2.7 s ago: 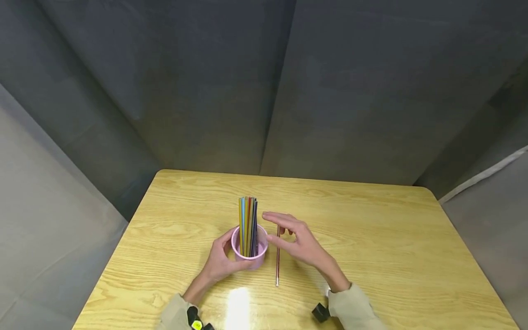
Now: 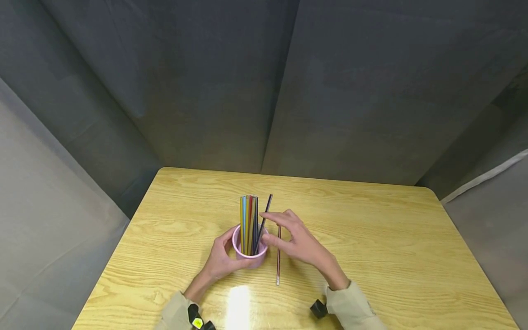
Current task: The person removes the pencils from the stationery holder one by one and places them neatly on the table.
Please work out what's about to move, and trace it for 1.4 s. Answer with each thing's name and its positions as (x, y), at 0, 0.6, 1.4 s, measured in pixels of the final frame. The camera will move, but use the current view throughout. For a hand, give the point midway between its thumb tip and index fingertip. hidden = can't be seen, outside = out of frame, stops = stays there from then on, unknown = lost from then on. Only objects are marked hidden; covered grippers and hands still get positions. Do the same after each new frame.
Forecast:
dark blue striped pencil: (263, 224) (273, 216) hidden
right hand: (274, 224) (283, 217) unknown

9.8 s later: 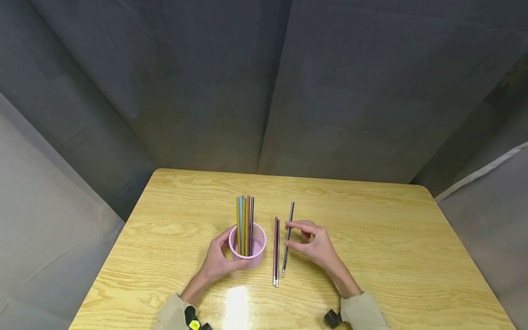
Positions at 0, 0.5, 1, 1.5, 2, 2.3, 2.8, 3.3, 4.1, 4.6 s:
dark blue striped pencil: (288, 239) (287, 245) (285, 250) (284, 252) stops
right hand: (296, 232) (294, 239) (292, 242) (290, 243) (289, 242) (289, 242) (288, 240) (284, 236) (269, 231) (265, 231)

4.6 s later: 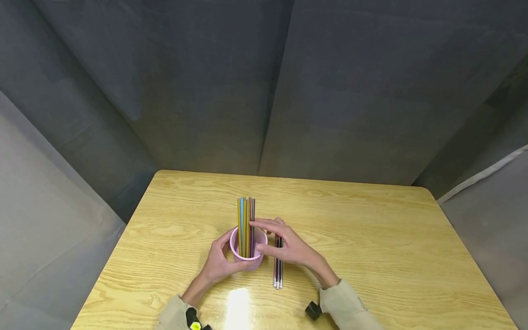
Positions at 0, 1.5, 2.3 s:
dark blue striped pencil: (253, 228) (267, 219) hidden
right hand: (265, 233) (281, 219) unknown

